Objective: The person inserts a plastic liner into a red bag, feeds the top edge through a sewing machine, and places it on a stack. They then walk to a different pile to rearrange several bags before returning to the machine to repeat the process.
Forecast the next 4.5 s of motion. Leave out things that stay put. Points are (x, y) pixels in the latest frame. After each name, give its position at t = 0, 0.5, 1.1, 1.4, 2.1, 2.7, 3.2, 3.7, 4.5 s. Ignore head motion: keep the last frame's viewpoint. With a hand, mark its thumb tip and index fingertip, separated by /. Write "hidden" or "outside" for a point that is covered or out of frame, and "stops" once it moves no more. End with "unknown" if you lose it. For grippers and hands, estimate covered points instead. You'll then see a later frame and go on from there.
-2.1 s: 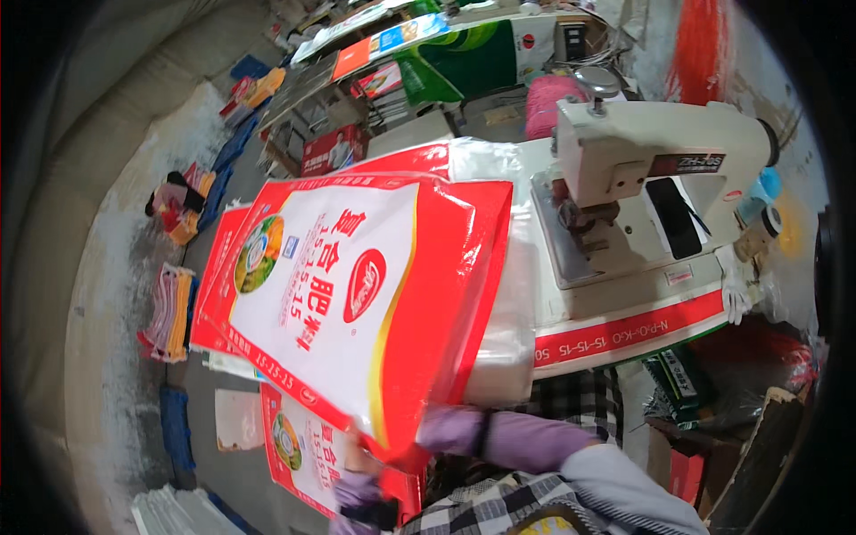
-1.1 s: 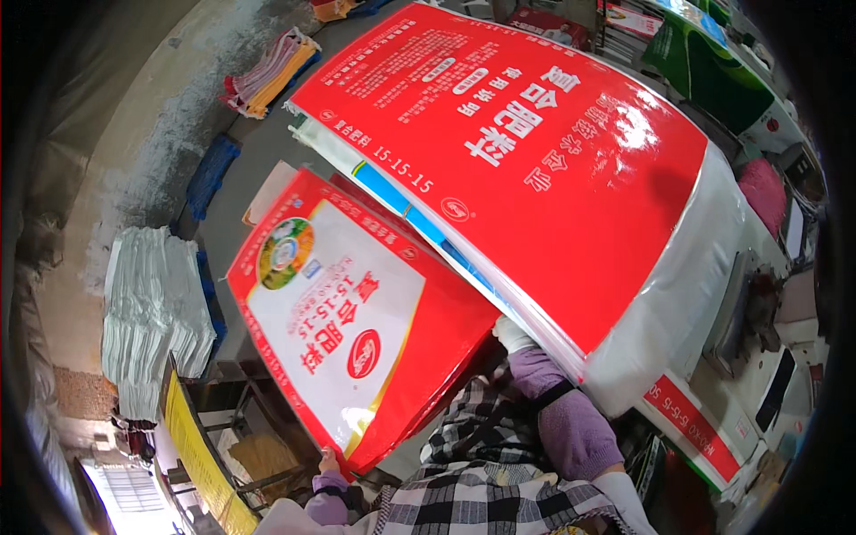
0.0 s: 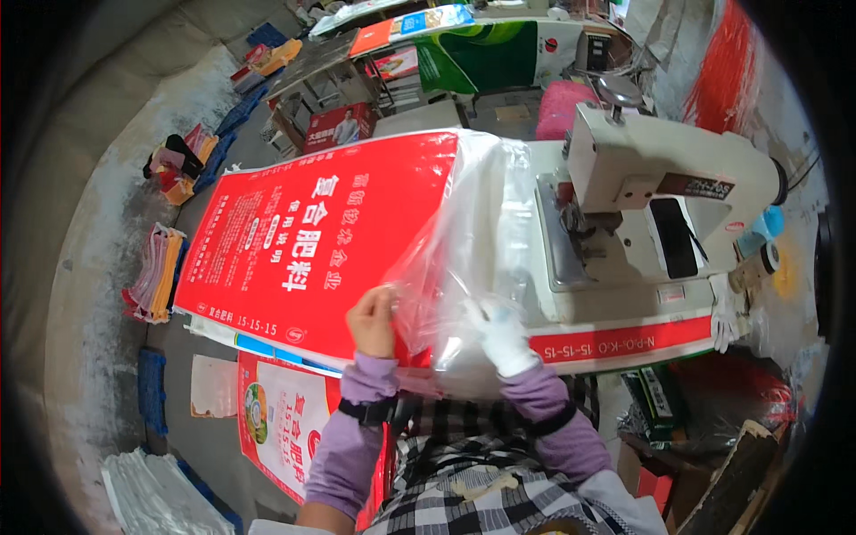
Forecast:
red fertilizer bag with plastic liner: (334, 247) (327, 248) (317, 278) (322, 283) (278, 320) (483, 315) (462, 204) (431, 258) (471, 232)
left hand: (403, 291)/(412, 292) (418, 330)/(406, 340) (316, 465)/(318, 452) (292, 435)/(287, 441) (140, 223)/(150, 213) (531, 218)/(545, 220) (515, 322)/(517, 317) (489, 414)/(488, 420) (555, 421)/(546, 419)
right hand: (469, 306)/(473, 308) (411, 332)/(414, 328) (501, 221)/(524, 201) (473, 264)/(470, 246) (367, 426)/(350, 407) (594, 446)/(591, 435) (560, 346)/(564, 320) (510, 350)/(499, 333) (569, 272)/(580, 246)

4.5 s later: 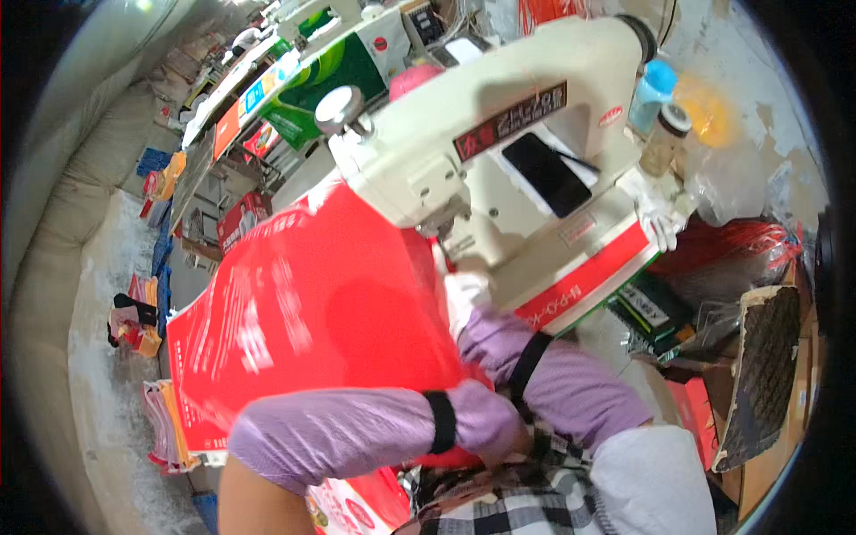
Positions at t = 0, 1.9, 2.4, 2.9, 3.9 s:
red fertilizer bag with plastic liner: (321, 314) (330, 392) (276, 281) (260, 424) (363, 482)
red fertilizer bag with plastic liner: (201, 425) (201, 425) (201, 425) (201, 425) (216, 383)
left hand: (486, 438)/(479, 438) (259, 476)/(253, 470) (255, 396)/(250, 379) outside/(352, 533) (404, 375)/(379, 362)
right hand: (465, 272)/(459, 245) (485, 398)/(478, 388) (372, 379)/(395, 368) (330, 346)/(312, 320) (409, 468)/(405, 458)

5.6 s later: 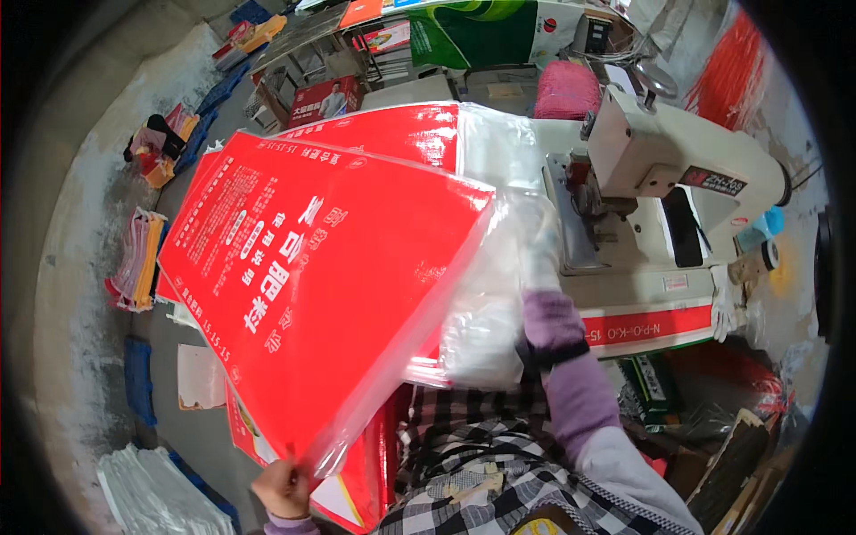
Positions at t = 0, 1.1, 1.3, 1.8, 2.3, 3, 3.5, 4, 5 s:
red fertilizer bag with plastic liner: (321, 274) (384, 254) (524, 286) (561, 274) (488, 204) (572, 260) (546, 212) (604, 218) (464, 237)
left hand: (302, 467)/(299, 461) (323, 116)/(340, 101) (533, 176)/(545, 182) (542, 201)/(538, 191) (417, 344)/(415, 342) (513, 469)/(507, 453) (543, 303)/(546, 297) (566, 412)/(565, 405) (185, 327)/(177, 295)
right hand: (525, 209)/(528, 194) (534, 349)/(532, 316) (600, 437)/(603, 419) (583, 413)/(586, 392) (560, 272)/(553, 258) (550, 367)/(585, 323) (560, 272)/(574, 241) (559, 350)/(586, 298) (581, 325)/(578, 317)

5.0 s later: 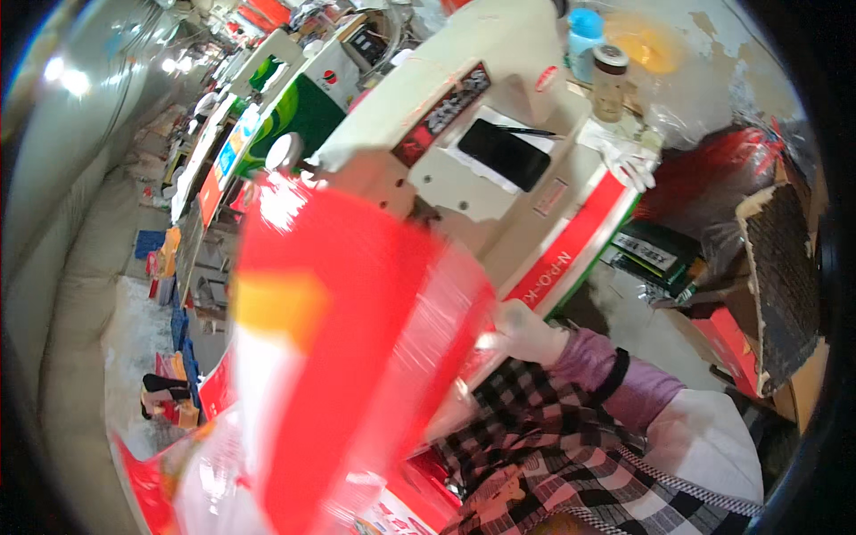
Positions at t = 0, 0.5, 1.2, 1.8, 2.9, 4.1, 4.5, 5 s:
red fertilizer bag with plastic liner: (328, 368) (287, 322) outside (385, 526) outside stops
red fertilizer bag with plastic liner: (218, 385) (218, 385) (218, 385) (218, 385) (277, 400) (299, 416) (285, 437) (290, 444)
left hand: (242, 512)/(227, 498) (286, 427)/(284, 419) outside outside (343, 395)/(346, 395) (399, 529)/(395, 534) outside outside
right hand: (482, 337)/(473, 334) (402, 360)/(423, 360) (380, 469)/(357, 465) (427, 453)/(413, 452) (423, 356)/(426, 343) (383, 416)/(387, 414) (377, 288)/(379, 260) (379, 289)/(376, 285)

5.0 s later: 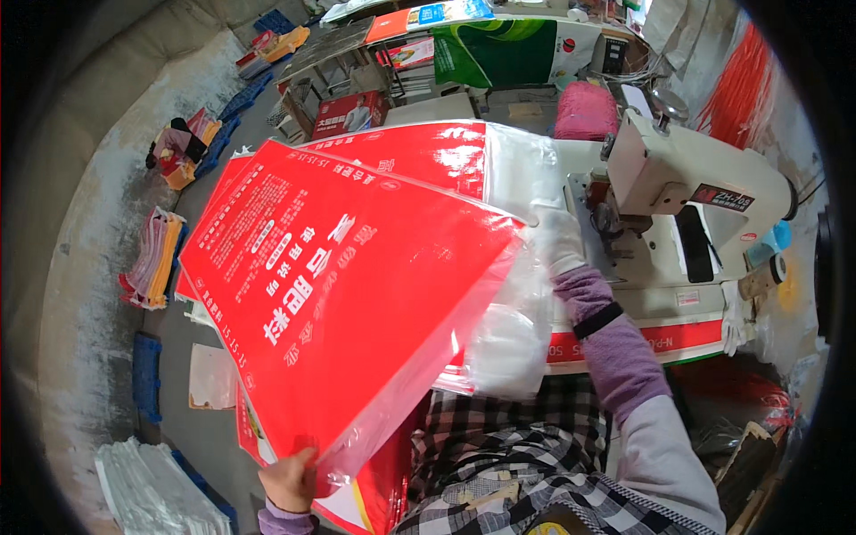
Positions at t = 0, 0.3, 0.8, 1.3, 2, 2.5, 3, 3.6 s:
red fertilizer bag with plastic liner: (341, 288) (282, 308) (467, 310) (464, 274) (426, 246) (440, 257) (430, 238) (439, 264)
left hand: (307, 464)/(311, 455) (154, 358)/(165, 346) (546, 192)/(555, 192) (579, 246)/(568, 240) (528, 407)/(527, 414) (529, 445)/(533, 433) (518, 394)/(506, 395) (487, 417)/(484, 412)
right hand: (533, 229)/(533, 224) (389, 404)/(378, 387) (620, 444)/(621, 425) (589, 420)/(588, 403) (542, 343)/(521, 336) (560, 356)/(591, 320) (611, 290)/(617, 286) (587, 375)/(590, 343)

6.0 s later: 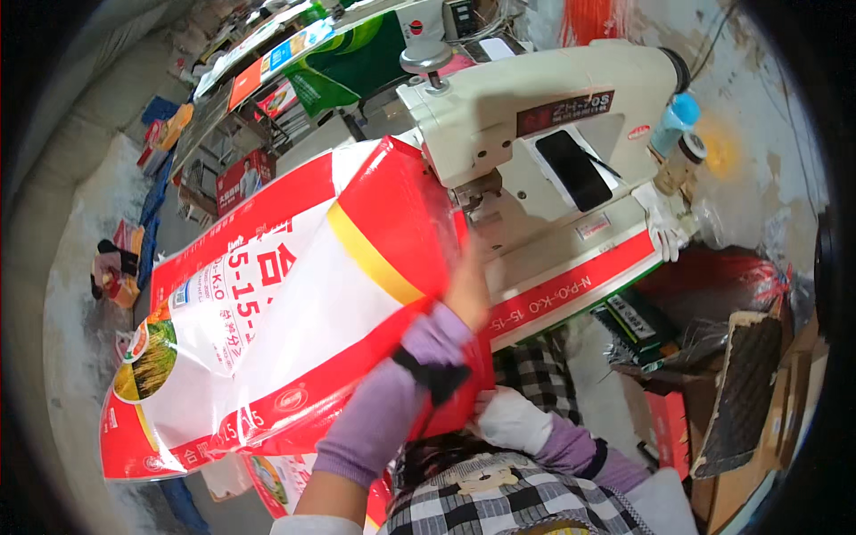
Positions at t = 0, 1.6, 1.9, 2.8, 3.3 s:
red fertilizer bag with plastic liner: (314, 321) (271, 336) (262, 387) (334, 464) (334, 471)
left hand: (485, 265)/(482, 245) (264, 449)/(266, 439) (331, 519)/(337, 519) (440, 520)/(419, 508) (431, 534)/(420, 530)
right hand: (472, 428)/(484, 424) (376, 399)/(378, 373) (355, 308)/(329, 279) (395, 367)/(398, 358) (453, 386)/(456, 383)

